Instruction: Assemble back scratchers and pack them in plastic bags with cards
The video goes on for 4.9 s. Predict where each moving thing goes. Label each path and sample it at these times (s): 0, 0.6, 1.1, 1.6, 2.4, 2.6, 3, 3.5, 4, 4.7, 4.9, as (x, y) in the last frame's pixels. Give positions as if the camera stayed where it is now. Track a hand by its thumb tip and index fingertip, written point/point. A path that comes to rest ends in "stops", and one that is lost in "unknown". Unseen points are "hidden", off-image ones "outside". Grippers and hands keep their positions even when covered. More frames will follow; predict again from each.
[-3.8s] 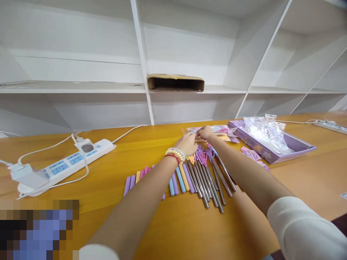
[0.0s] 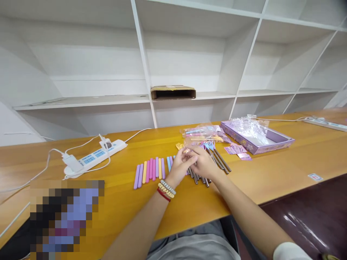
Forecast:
clear plastic bag: hidden (165, 142) (170, 140) (170, 152) (180, 154) (182, 152) stops
telescopic metal back scratcher with purple claw: (222, 160) (222, 160) (222, 160) (222, 160) (222, 160) (222, 160) (222, 160) (222, 160) (222, 155) (224, 144) (223, 143)
left hand: (195, 155)/(190, 147) (177, 150)/(180, 151) (195, 161)/(190, 156) (195, 162)/(187, 161) (197, 166)/(187, 151) (197, 167)/(184, 149) (195, 166)/(189, 148) (194, 169)/(196, 157) (192, 164)/(193, 157) (194, 162)/(194, 157) (192, 160)/(192, 156)
right hand: (189, 161)/(184, 157) (199, 158)/(198, 157) (198, 164)/(198, 155) (211, 154)/(209, 148) (234, 150)/(241, 149) (234, 150)/(239, 149) (227, 147)/(228, 150) (220, 154)/(222, 157) (222, 156)/(226, 160) (225, 148)/(227, 149) (223, 147)/(224, 149)

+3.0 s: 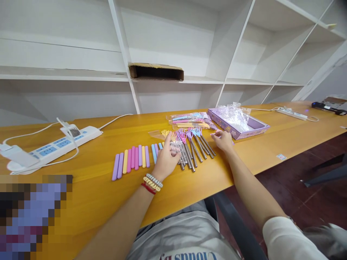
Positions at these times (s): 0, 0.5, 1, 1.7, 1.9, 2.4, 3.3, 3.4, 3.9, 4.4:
clear plastic bag: (165, 140) (165, 138) (165, 138) (166, 138) (165, 138) (164, 139) (149, 129) (145, 128) stops
telescopic metal back scratcher with purple claw: (208, 145) (208, 145) (208, 142) (210, 131) (210, 130) (205, 131) (206, 130) (206, 129) (206, 129) (209, 127)
left hand: (181, 154)/(175, 136) (181, 156)/(182, 144) (178, 152)/(180, 145) (180, 149)/(181, 144) (179, 147)/(179, 143) (180, 154)/(179, 143) (169, 131)/(158, 123) (167, 131)/(158, 124) (162, 165)/(157, 141) (175, 167)/(170, 137)
right hand: (213, 134)/(214, 137) (206, 141)/(208, 144) (208, 143)/(211, 147) (211, 135)/(213, 136) (209, 134)/(210, 136) (206, 137)/(209, 138) (205, 136)/(207, 140) (206, 135)/(207, 139) (206, 135)/(206, 139) (208, 134)/(209, 139)

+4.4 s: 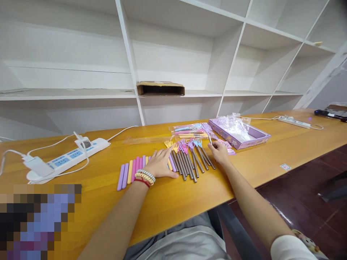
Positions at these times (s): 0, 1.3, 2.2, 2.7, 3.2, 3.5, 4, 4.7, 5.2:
telescopic metal back scratcher with purple claw: (209, 138) (192, 142) (192, 142) (191, 141) (181, 145) (182, 149) (184, 151) (181, 150) (185, 152)
purple handle grip: (173, 163) (171, 153) (177, 157) (173, 155) (156, 155) (161, 157) (165, 158) (160, 154) (166, 157)
left hand: (177, 177)/(173, 148) (173, 161)/(172, 147) (178, 159)/(180, 153) (176, 157)/(176, 155) (164, 154)/(163, 152) (169, 157)/(167, 155) (176, 158)/(173, 155) (166, 154)/(156, 159) (173, 156)/(163, 164)
right hand: (209, 144)/(211, 149) (191, 138)/(192, 144) (193, 137)/(193, 142) (187, 146)/(183, 146) (202, 133)/(203, 140) (195, 139)/(196, 144) (190, 146)/(189, 148) (186, 151)/(186, 152) (189, 153)/(190, 153)

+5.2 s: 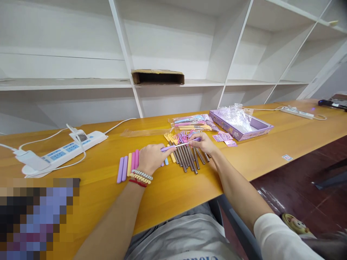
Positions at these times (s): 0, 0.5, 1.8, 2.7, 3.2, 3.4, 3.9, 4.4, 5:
telescopic metal back scratcher with purple claw: (185, 144) (185, 144) (185, 144) (180, 145) (173, 147) (172, 147) (175, 140) (180, 133) (175, 136)
purple handle grip: (165, 149) (167, 149) (170, 149) (162, 150) (148, 154) (146, 154) (133, 150) (112, 149) (86, 150)
left hand: (173, 148)/(162, 156) (176, 148)/(165, 155) (179, 149)/(168, 153) (175, 149)/(171, 148) (177, 150)/(174, 150) (175, 148)/(171, 149) (165, 144)/(160, 146) (145, 142)/(138, 147) (114, 137)/(112, 147)
right hand: (189, 144)/(190, 145) (186, 144)/(188, 145) (187, 145)/(188, 145) (183, 145)/(183, 145) (177, 147)/(178, 148) (178, 145)/(179, 147) (189, 137)/(188, 137) (228, 116)/(225, 127) (244, 120)/(236, 124)

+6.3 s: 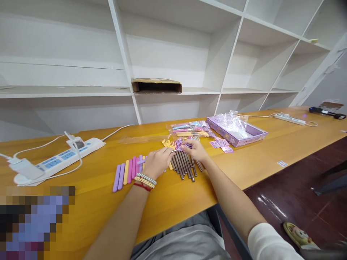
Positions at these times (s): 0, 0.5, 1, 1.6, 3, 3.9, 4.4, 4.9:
clear plastic bag: (143, 139) (143, 139) (143, 139) (143, 139) (143, 139) (143, 139) (145, 139) (149, 134)
telescopic metal back scratcher with purple claw: (176, 150) (179, 141) (178, 143) (176, 144) (182, 148) (186, 142) (194, 137) (196, 132)
purple handle grip: (148, 160) (129, 155) (104, 153) (100, 152) (167, 156) (173, 151) (184, 141) (187, 148)
left hand: (173, 153)/(172, 152) (152, 150)/(154, 147) (130, 149)/(131, 149) (133, 151)/(131, 149) (171, 158)/(166, 164) (174, 155)/(173, 153) (159, 143)/(159, 139) (154, 135)/(155, 134)
right hand: (181, 148)/(181, 148) (206, 130)/(206, 131) (240, 130)/(236, 133) (234, 131)/(230, 135) (190, 138)/(191, 138) (182, 143)/(181, 146) (197, 131)/(197, 139) (194, 133)/(191, 137)

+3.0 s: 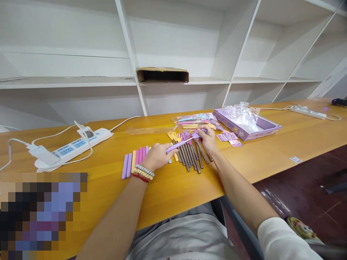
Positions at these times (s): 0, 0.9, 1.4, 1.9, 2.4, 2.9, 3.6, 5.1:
clear plastic bag: (150, 130) (150, 130) (150, 130) (154, 125) (159, 129) (159, 124) (157, 138) (157, 137)
telescopic metal back scratcher with purple claw: (188, 140) (192, 134) (201, 129) (202, 124) (190, 133) (189, 132) (186, 136) (181, 141)
purple handle grip: (172, 147) (179, 143) (190, 133) (193, 139) (199, 154) (194, 155) (196, 157) (198, 148)
left hand: (177, 150)/(171, 155) (180, 147)/(178, 144) (165, 134)/(164, 130) (159, 126)/(161, 125) (174, 147)/(173, 138) (176, 145)/(162, 135) (175, 147)/(166, 136) (167, 138)/(164, 136)
right hand: (197, 129)/(198, 130) (188, 134)/(187, 137) (204, 122)/(204, 131) (201, 124)/(197, 129) (188, 133)/(190, 141) (181, 149)/(190, 143) (180, 153)/(189, 146) (185, 146)/(188, 150)

